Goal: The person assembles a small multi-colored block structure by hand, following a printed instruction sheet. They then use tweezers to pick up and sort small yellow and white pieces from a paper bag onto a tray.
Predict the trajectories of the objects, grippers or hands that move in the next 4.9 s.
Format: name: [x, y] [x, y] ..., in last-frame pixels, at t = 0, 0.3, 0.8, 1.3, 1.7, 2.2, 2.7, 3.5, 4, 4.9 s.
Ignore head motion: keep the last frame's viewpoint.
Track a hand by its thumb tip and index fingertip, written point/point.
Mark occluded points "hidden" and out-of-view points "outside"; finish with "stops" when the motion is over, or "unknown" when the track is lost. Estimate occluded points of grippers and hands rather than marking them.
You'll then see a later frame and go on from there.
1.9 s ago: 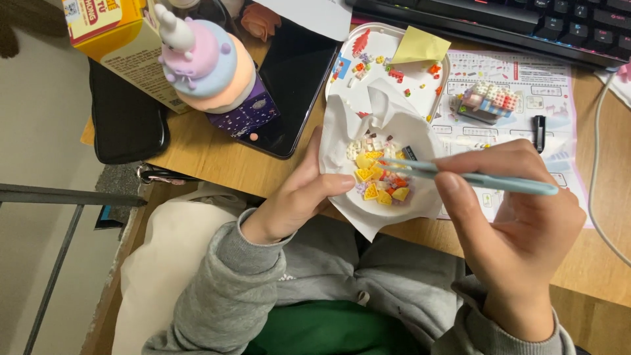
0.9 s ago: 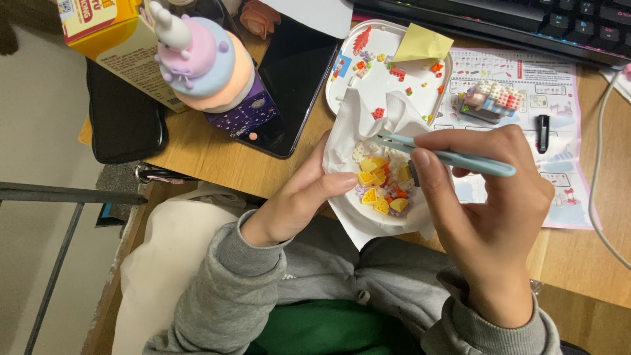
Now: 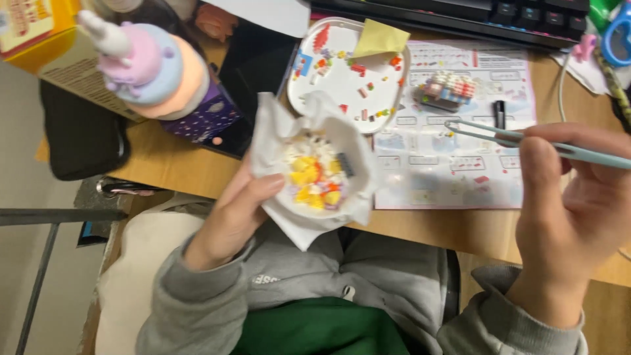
white paper-lined bowl of small bricks: [314, 173] [299, 171] [299, 170] [299, 170] [298, 169] [298, 167] [297, 169] [307, 168] [345, 168] [344, 177]
light blue tweezers: [540, 145] [526, 139] [522, 139] [522, 140] [517, 165] [438, 210] [443, 216] [473, 221] [515, 212] [408, 178]
left hand: [284, 181]/[277, 115] [262, 181]/[275, 135] [263, 175]/[280, 130] [263, 175]/[280, 130] [262, 174]/[277, 129] [263, 175]/[280, 129] [262, 176]/[278, 130] [275, 176]/[284, 126] [312, 173]/[322, 125] [314, 181]/[325, 126]
right hand: [533, 136]/[539, 135] [515, 128]/[518, 131] [513, 128]/[511, 135] [515, 128]/[514, 135] [509, 154]/[508, 158] [432, 208]/[430, 204] [439, 216]/[427, 216] [462, 219]/[456, 213] [492, 208]/[512, 201] [386, 172]/[385, 167]

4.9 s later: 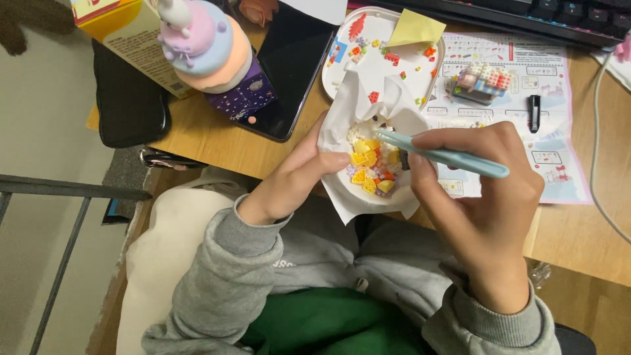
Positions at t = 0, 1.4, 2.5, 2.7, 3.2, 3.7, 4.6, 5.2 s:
white paper-lined bowl of small bricks: [375, 155] [377, 158] [376, 160] [376, 160] [376, 163] [374, 172] [375, 170] [377, 160]
light blue tweezers: [442, 155] [466, 169] [443, 157] [462, 159] [472, 182] [469, 166] [486, 175] [464, 170]
left hand: [346, 155]/[359, 106] [348, 157]/[364, 108] [346, 158]/[364, 110] [346, 159]/[363, 111] [347, 158]/[367, 114] [346, 155]/[378, 132] [350, 156]/[380, 127] [352, 159]/[369, 117]
right hand: [419, 149]/[419, 143] [432, 165]/[442, 161] [421, 154]/[427, 152] [436, 153]/[441, 150] [437, 177]/[443, 179] [437, 161]/[449, 160] [453, 166]/[464, 163] [434, 159]/[443, 160]

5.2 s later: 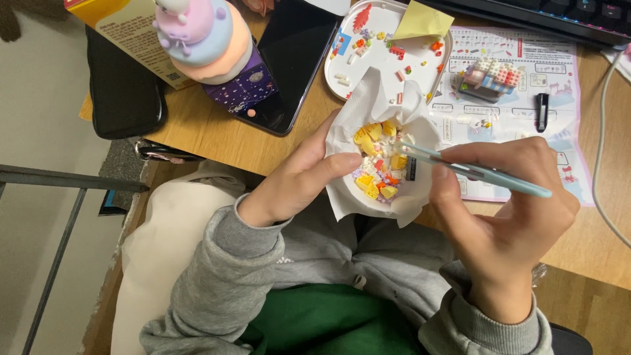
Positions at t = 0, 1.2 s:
light blue tweezers: [473, 171] [462, 163]

